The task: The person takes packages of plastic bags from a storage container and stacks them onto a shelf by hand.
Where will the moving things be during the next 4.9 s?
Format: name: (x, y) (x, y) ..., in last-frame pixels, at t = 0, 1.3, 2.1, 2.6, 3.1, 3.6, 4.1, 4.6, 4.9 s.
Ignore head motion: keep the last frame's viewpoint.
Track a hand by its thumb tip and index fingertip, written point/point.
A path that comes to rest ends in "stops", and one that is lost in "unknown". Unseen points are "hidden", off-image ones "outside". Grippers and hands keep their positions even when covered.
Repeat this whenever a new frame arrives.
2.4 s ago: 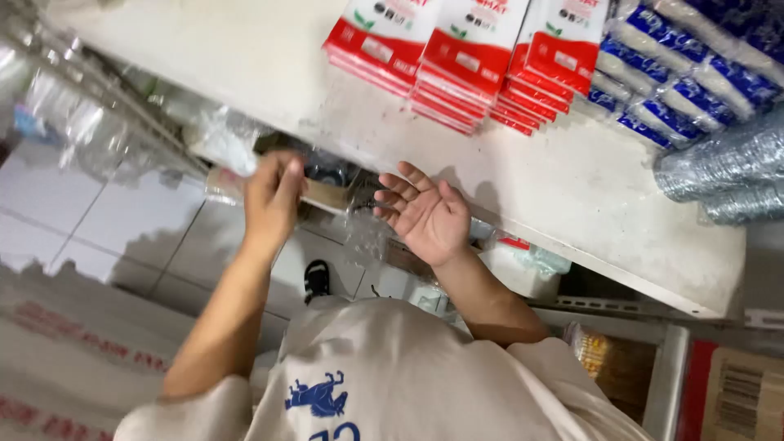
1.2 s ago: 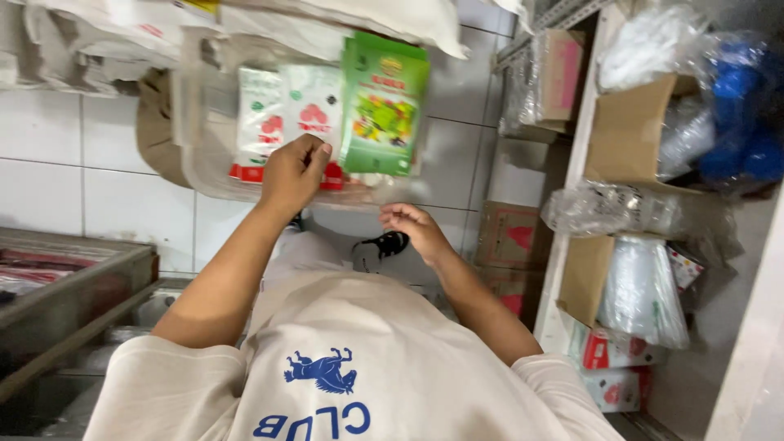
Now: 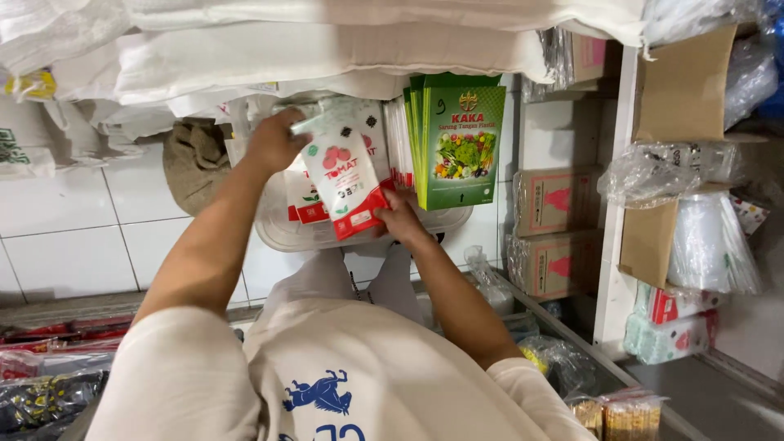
white and red TOMAT plastic bag pack: (348, 167) (572, 237) outside outside outside outside outside outside outside
left hand: (307, 139)/(299, 121) (519, 199)/(578, 172) outside outside outside outside outside outside outside
right hand: (374, 209)/(368, 194) (561, 194)/(629, 126) outside outside outside outside outside outside outside

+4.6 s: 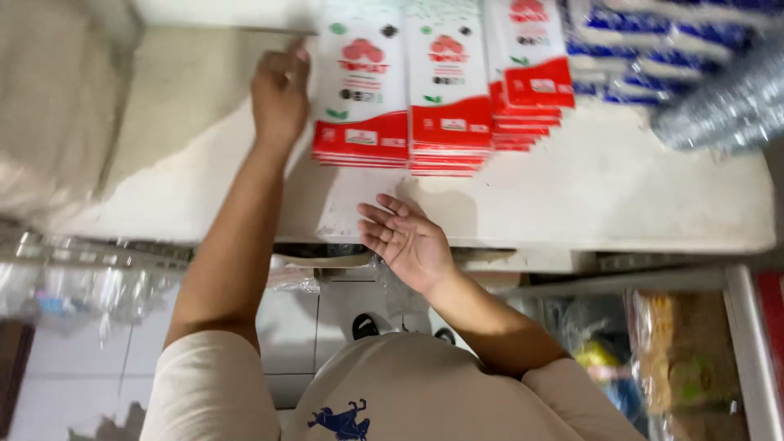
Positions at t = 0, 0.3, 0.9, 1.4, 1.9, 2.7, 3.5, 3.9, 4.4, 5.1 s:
left hand: (301, 54)/(300, 55) (300, 235)/(310, 233) outside outside outside outside outside outside outside outside
right hand: (397, 219)/(382, 202) (396, 266)/(376, 257) (399, 424)/(381, 427) outside outside outside outside outside outside outside

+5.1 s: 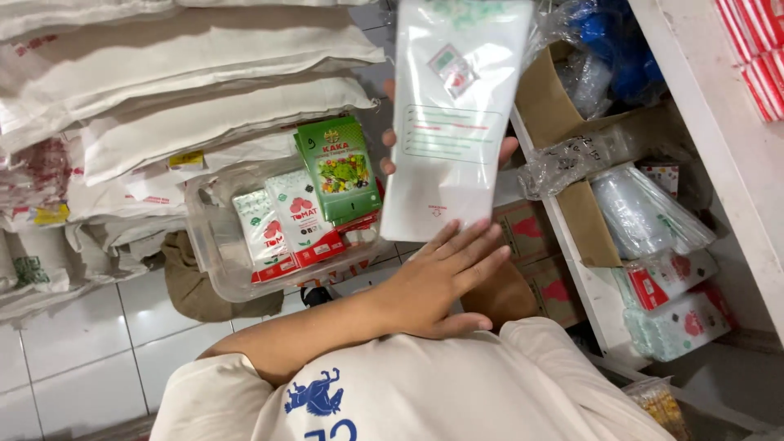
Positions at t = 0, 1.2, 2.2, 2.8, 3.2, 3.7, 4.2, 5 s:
white and red TOMAT plastic bag pack: (453, 119) (471, 180) (679, 173) outside outside outside outside hidden
left hand: (487, 327)/(504, 248) (437, 174)/(441, 171) (664, 126)/(665, 117) outside outside outside outside (460, 191)/(462, 184)
right hand: (488, 131)/(440, 94) (443, 203)/(488, 151) (603, 255)/(589, 249) (766, 88)/(750, 83) outside outside (758, 173)/(748, 145) (596, 244)/(588, 224)

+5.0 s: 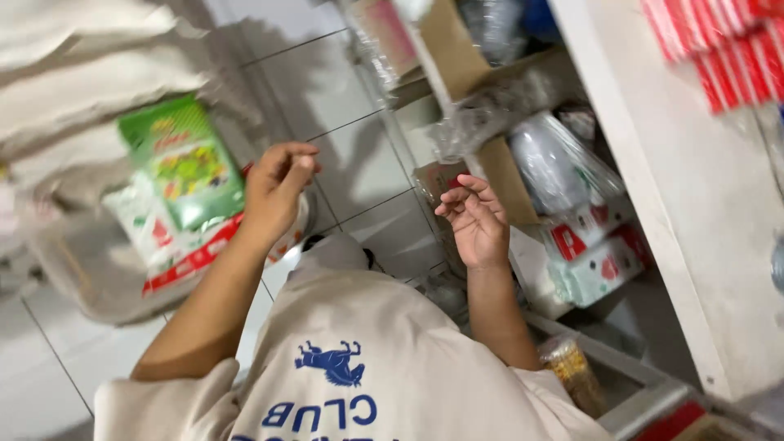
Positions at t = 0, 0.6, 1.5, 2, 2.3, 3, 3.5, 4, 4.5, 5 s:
white and red TOMAT plastic bag pack: (196, 243) (196, 243) (176, 205) (152, 219) (77, 248) outside (72, 155) (199, 41) (317, 107) (408, 164)
left hand: (307, 163)/(313, 153) (146, 232)/(153, 226) (131, 182)/(117, 157) (97, 197)/(97, 181) outside outside outside/(85, 103) (271, 189)/(244, 107) (328, 161)/(279, 74) (428, 137)/(419, 114)
right hand: (470, 203)/(462, 182) (291, 218)/(281, 213) (198, 241)/(230, 214) (190, 231)/(187, 227) (158, 264)/(152, 257) outside (23, 147)/outside (224, 80)/(245, 30) (328, 128)/(341, 69) (393, 186)/(433, 118)

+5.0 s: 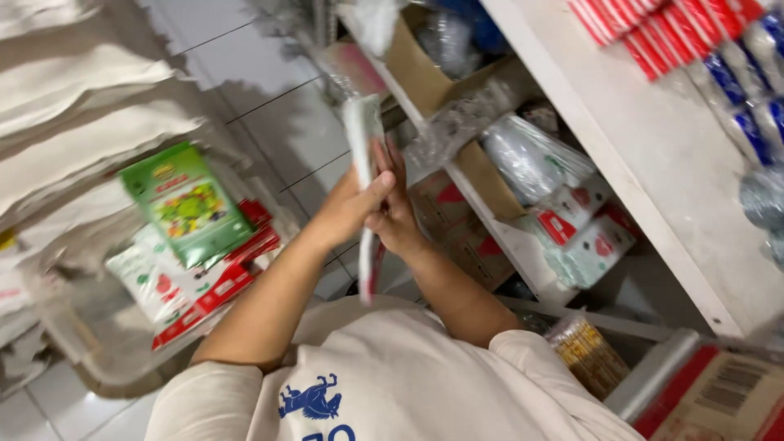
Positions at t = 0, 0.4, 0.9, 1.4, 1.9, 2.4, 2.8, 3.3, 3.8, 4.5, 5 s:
white and red TOMAT plastic bag pack: (366, 196) (438, 152) (495, 30) outside outside outside outside hidden hidden hidden hidden
white and red TOMAT plastic bag pack: (190, 273) (190, 273) (190, 273) (190, 273) (190, 273) (190, 273) (190, 273) (190, 273) (190, 273) (197, 216) (183, 219)
left hand: (383, 168)/(374, 147) (424, 121)/(427, 117) outside outside outside unknown
right hand: (359, 217)/(383, 152) (431, 204)/(426, 175) (479, 146)/(469, 137) outside outside outside (518, 77)/(508, 62) (384, 152)/(373, 147) (266, 220)/(259, 227) (216, 246)/(242, 228) (209, 238)/(218, 229)

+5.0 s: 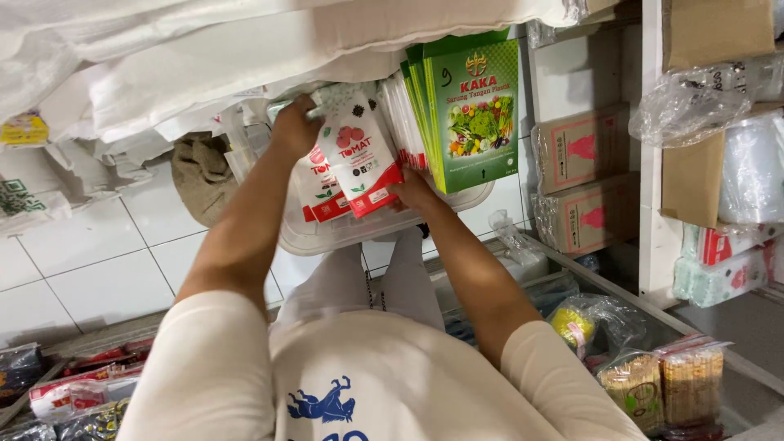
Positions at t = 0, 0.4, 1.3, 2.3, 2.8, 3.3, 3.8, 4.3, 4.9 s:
white and red TOMAT plastic bag pack: (358, 151) (318, 209) (404, 161) outside outside outside outside outside outside
left hand: (322, 120)/(315, 106) (240, 178)/(240, 162) (310, 195)/(409, 63) outside outside outside outside outside outside
right hand: (386, 187)/(390, 175) (391, 233)/(376, 221) (412, 234)/(434, 137) outside/(761, 48) outside outside outside outside outside

